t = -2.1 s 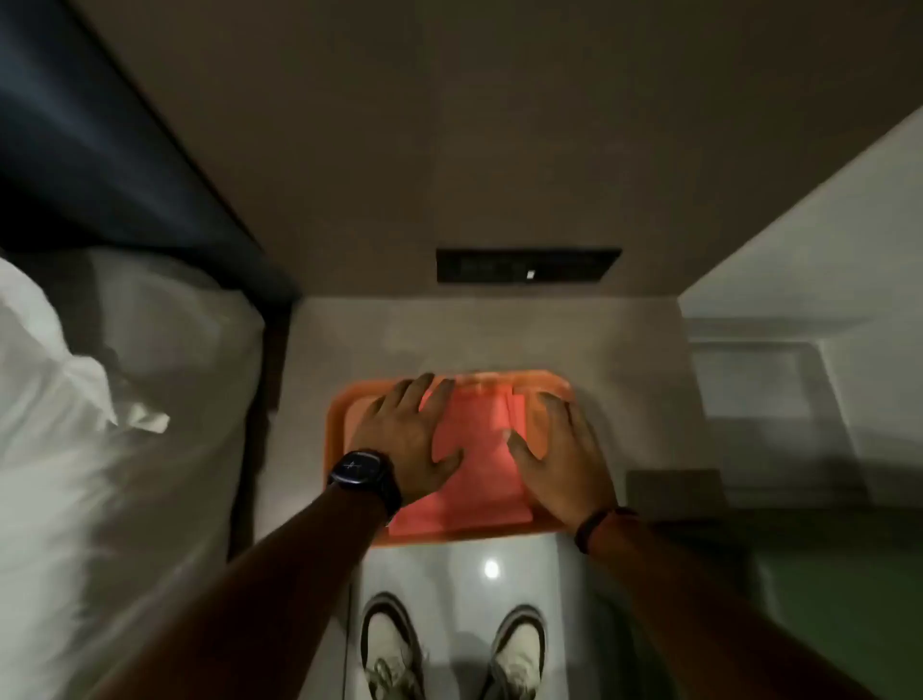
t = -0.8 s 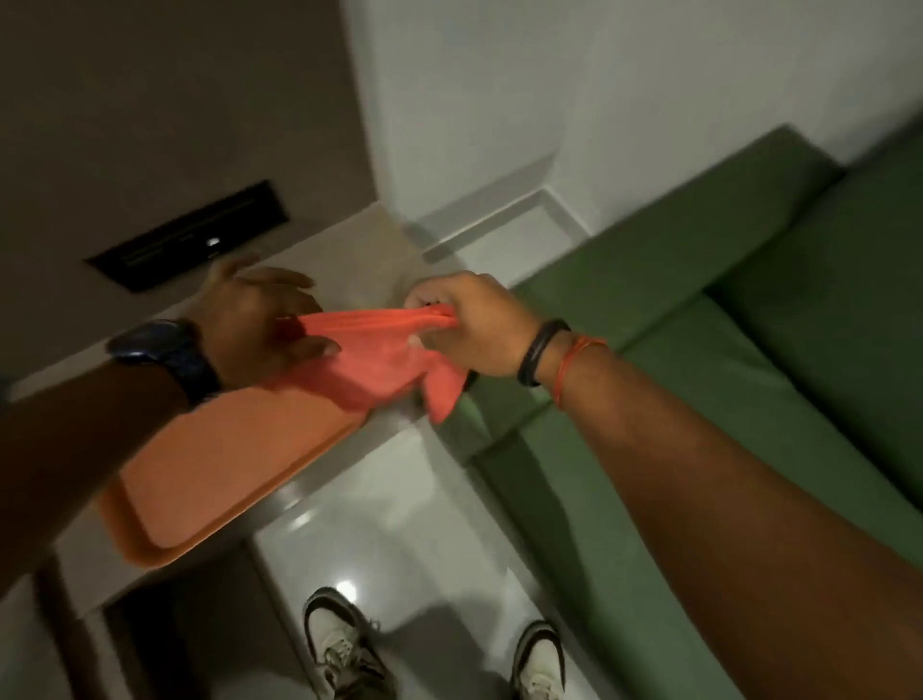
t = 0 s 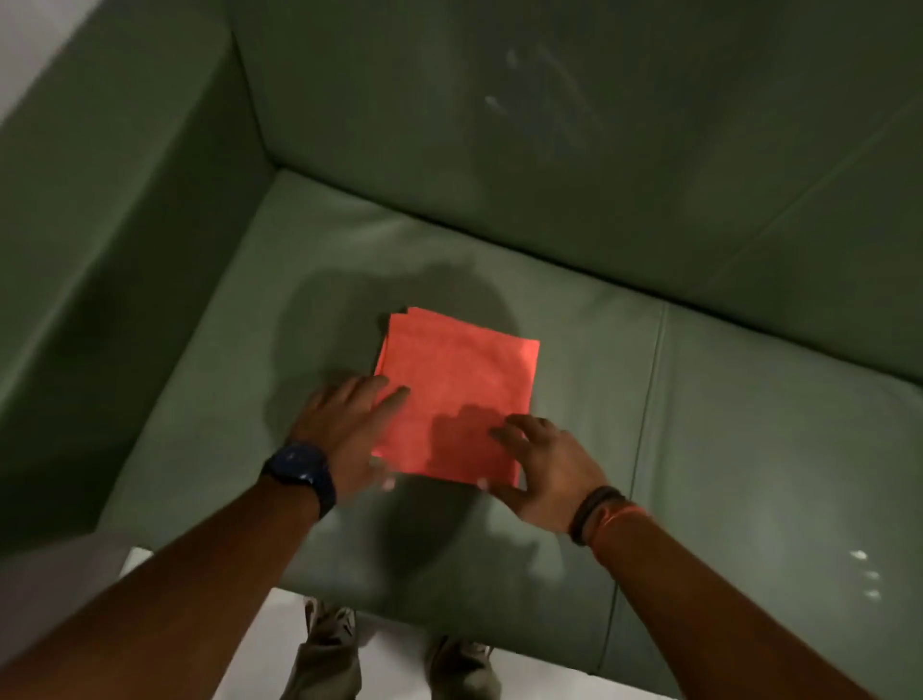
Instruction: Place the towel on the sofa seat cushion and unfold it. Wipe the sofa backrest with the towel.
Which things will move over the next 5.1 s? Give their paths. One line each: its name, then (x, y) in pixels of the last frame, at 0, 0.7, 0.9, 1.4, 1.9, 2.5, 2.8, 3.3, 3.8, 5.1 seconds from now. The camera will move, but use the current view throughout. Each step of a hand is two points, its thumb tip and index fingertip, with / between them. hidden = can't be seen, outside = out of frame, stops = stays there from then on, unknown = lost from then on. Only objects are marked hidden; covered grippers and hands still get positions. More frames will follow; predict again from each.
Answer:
red-orange folded towel: (456, 397) (447, 420) (449, 430) (425, 451) (462, 448) (590, 22) (556, 25) (548, 65) (532, 98) outside
left hand: (390, 481)/(400, 393) (360, 513)/(331, 382) (360, 514)/(331, 383) (360, 477)/(335, 374) (478, 402)/(485, 373) outside outside (507, 45)/outside (486, 82)/outside outside
right hand: (487, 480)/(491, 428) (414, 458)/(448, 400) (428, 469)/(451, 403) (471, 437)/(520, 414) (495, 399)/(505, 393) (552, 52)/outside (492, 112)/(526, 41) (497, 163)/(495, 104) (501, 168)/(479, 111) outside

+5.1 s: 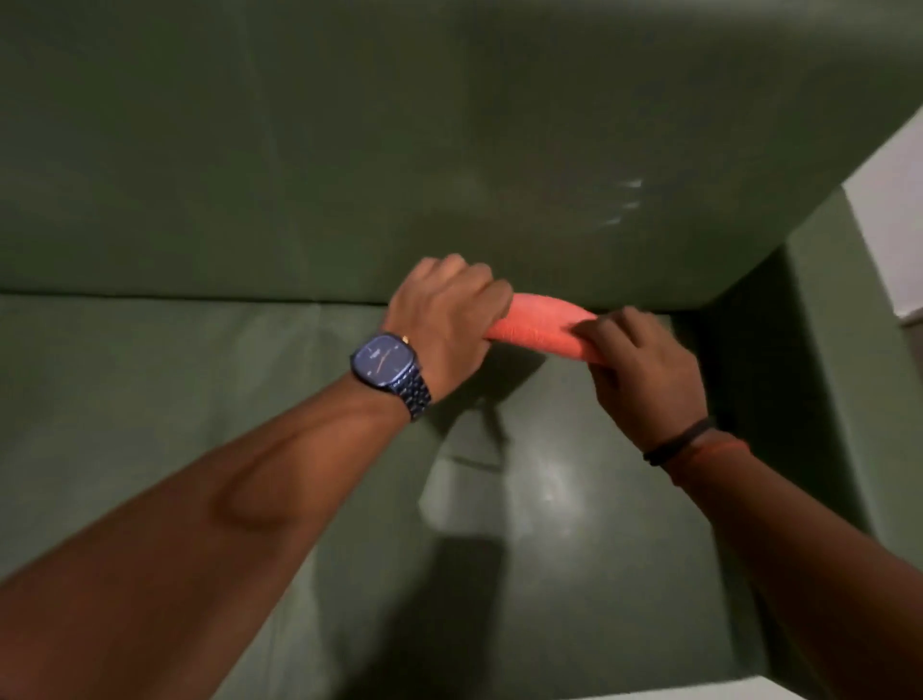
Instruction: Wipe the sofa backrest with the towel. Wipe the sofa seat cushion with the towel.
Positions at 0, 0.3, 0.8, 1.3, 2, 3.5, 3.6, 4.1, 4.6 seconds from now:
red-orange folded towel: (544, 326) (543, 461) (552, 523) (562, 494) (535, 536) (651, 185) (639, 193) (599, 206) (575, 204)
left hand: (471, 325)/(485, 312) (462, 546)/(461, 445) (445, 571)/(422, 443) (445, 571)/(424, 444) (434, 577)/(421, 438) (627, 113)/(617, 111) (620, 144)/(625, 108) (477, 220)/(537, 67) (462, 222)/(516, 73)
right hand: (588, 350)/(583, 330) (547, 533)/(545, 490) (515, 543)/(525, 486) (521, 513)/(540, 455) (528, 567)/(522, 494) (599, 206)/(669, 206) (593, 186)/(683, 198) (562, 185)/(674, 179) (521, 188)/(641, 170)

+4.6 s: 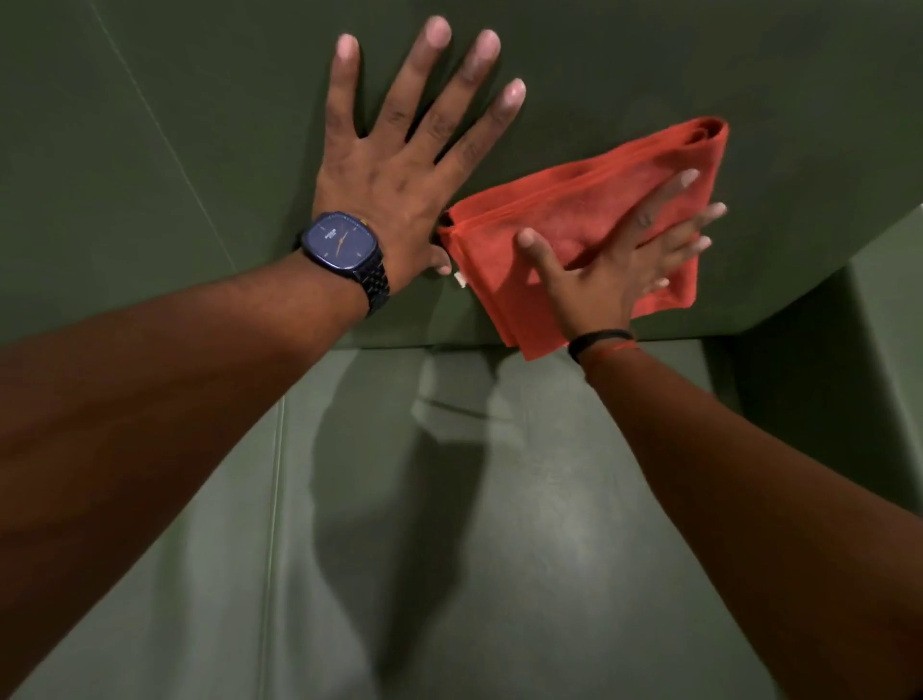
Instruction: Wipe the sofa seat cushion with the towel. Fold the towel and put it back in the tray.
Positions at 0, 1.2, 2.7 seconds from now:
red-orange folded towel: (588, 235) (558, 246) hidden
left hand: (445, 265)/(507, 75) (516, 149)/(539, 100) unknown
right hand: (519, 220)/(673, 187) (620, 269)/(627, 249) unknown

